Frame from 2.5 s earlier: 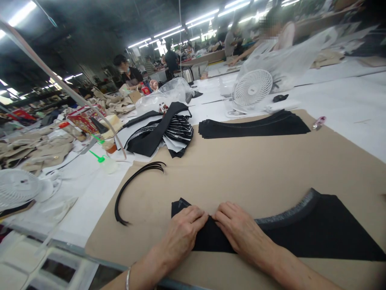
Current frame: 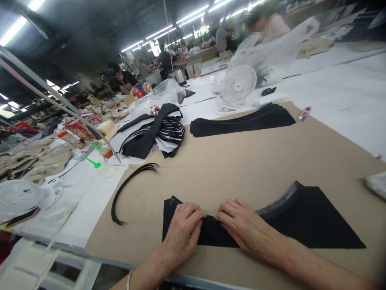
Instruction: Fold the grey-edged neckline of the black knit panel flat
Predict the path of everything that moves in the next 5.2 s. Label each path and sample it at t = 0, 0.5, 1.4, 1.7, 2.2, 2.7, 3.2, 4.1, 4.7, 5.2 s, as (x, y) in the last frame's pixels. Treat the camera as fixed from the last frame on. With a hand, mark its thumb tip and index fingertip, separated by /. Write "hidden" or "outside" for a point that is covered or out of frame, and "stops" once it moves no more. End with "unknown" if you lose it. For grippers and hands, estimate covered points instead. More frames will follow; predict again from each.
black knit panel with grey-edged neckline: (246, 232) (246, 232) (243, 231) (243, 230) (244, 234) (244, 236) (245, 236) (249, 239) (246, 243) (245, 240)
left hand: (197, 221)/(206, 221) (210, 222)/(211, 225) (200, 220)/(210, 220) (203, 228)/(216, 223) (213, 225)/(222, 218) (217, 224)/(236, 225) (215, 247)/(232, 227) (222, 248)/(231, 226) (221, 257)/(230, 231) (206, 240)/(211, 222)
right hand: (224, 221)/(220, 227) (226, 222)/(221, 226) (226, 222)/(220, 225) (226, 223)/(222, 223) (233, 224)/(228, 222) (242, 225)/(240, 225) (250, 230)/(245, 233) (248, 233)/(238, 235) (248, 240)/(237, 234) (248, 239)/(235, 233)

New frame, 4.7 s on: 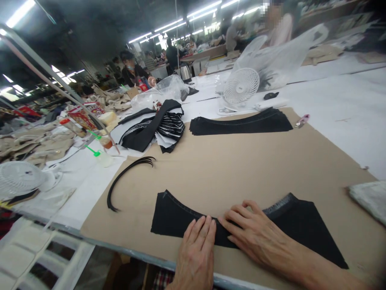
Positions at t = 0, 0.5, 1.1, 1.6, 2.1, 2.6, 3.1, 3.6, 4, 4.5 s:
black knit panel with grey-edged neckline: (229, 235) (228, 233) (218, 239) (219, 240) (221, 240) (222, 243) (227, 249) stops
left hand: (205, 246)/(216, 224) (193, 230)/(199, 214) (205, 226)/(212, 217) (209, 227)/(225, 227) (211, 248)/(222, 232) (226, 250)/(229, 231) (229, 240)/(242, 231) (239, 255)/(253, 241) (243, 249)/(254, 238) (253, 246)/(274, 245)
right hand: (231, 234)/(221, 227) (232, 232)/(220, 226) (226, 232)/(223, 226) (231, 231)/(228, 232) (240, 232)/(237, 238) (242, 239)/(237, 239) (253, 248)/(252, 237) (265, 243)/(266, 251) (269, 249)/(270, 244) (281, 246)/(280, 245)

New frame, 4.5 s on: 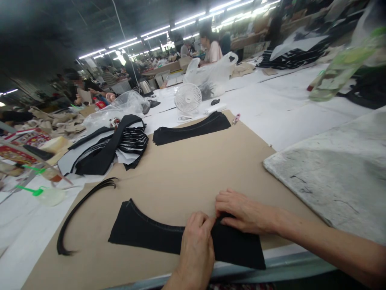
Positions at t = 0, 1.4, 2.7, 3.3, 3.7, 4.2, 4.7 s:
left hand: (205, 230)/(220, 223) (219, 236)/(231, 217) (223, 233)/(235, 211) (225, 226)/(237, 211) (227, 225)/(240, 209) stops
right hand: (224, 221)/(222, 221) (239, 214)/(233, 217) (247, 210)/(240, 212) (254, 208)/(241, 208) (254, 207)/(242, 210) (264, 205)/(243, 199) (265, 217)/(242, 210)

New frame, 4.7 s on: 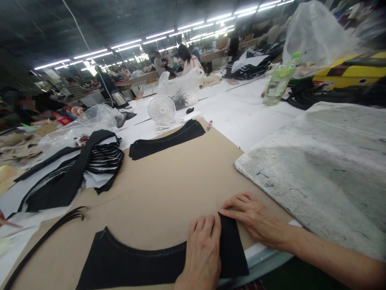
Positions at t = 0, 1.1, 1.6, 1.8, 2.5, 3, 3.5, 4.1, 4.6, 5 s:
black knit panel with grey-edged neckline: (164, 267) (171, 262) (174, 243) (172, 245) (167, 255) (145, 272) (141, 283) (143, 285) stops
left hand: (210, 235)/(219, 216) (200, 240)/(204, 218) (135, 251)/(138, 227) (142, 256)/(141, 233) (105, 263)/(107, 238) (91, 279)/(99, 276) (89, 284)/outside (90, 287)/outside outside outside

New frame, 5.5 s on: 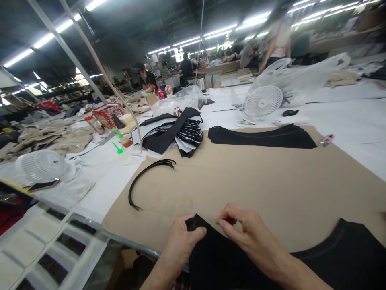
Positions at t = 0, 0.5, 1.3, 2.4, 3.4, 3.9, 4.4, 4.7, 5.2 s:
black knit panel with grey-edged neckline: (276, 271) (280, 269) (276, 264) (272, 262) (275, 264) (271, 258) (273, 251) (269, 248) (267, 244)
left hand: (208, 231)/(203, 233) (208, 228)/(201, 233) (207, 224)/(204, 225) (204, 229)/(196, 235) (209, 226)/(201, 231) (207, 222)/(203, 225) (206, 216)/(201, 221) (206, 215)/(200, 221) (205, 210)/(198, 215)
right hand: (221, 220)/(220, 231) (218, 226)/(216, 234) (215, 229)/(206, 219) (209, 220)/(211, 232) (208, 218)/(210, 230) (211, 209)/(220, 227) (209, 214)/(219, 228) (208, 215)/(218, 225) (211, 217)/(223, 225)

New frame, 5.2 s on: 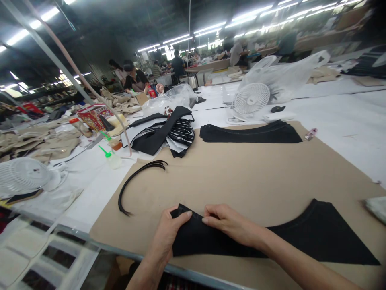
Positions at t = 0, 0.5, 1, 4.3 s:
black knit panel with grey-edged neckline: (256, 242) (244, 238) (245, 238) (257, 238)
left hand: (195, 212)/(188, 218) (176, 205)/(172, 194) (211, 235)/(222, 223) (193, 217)/(183, 202)
right hand: (201, 219)/(214, 226) (263, 213)/(254, 208) (272, 240)/(252, 228) (337, 210)/(318, 194)

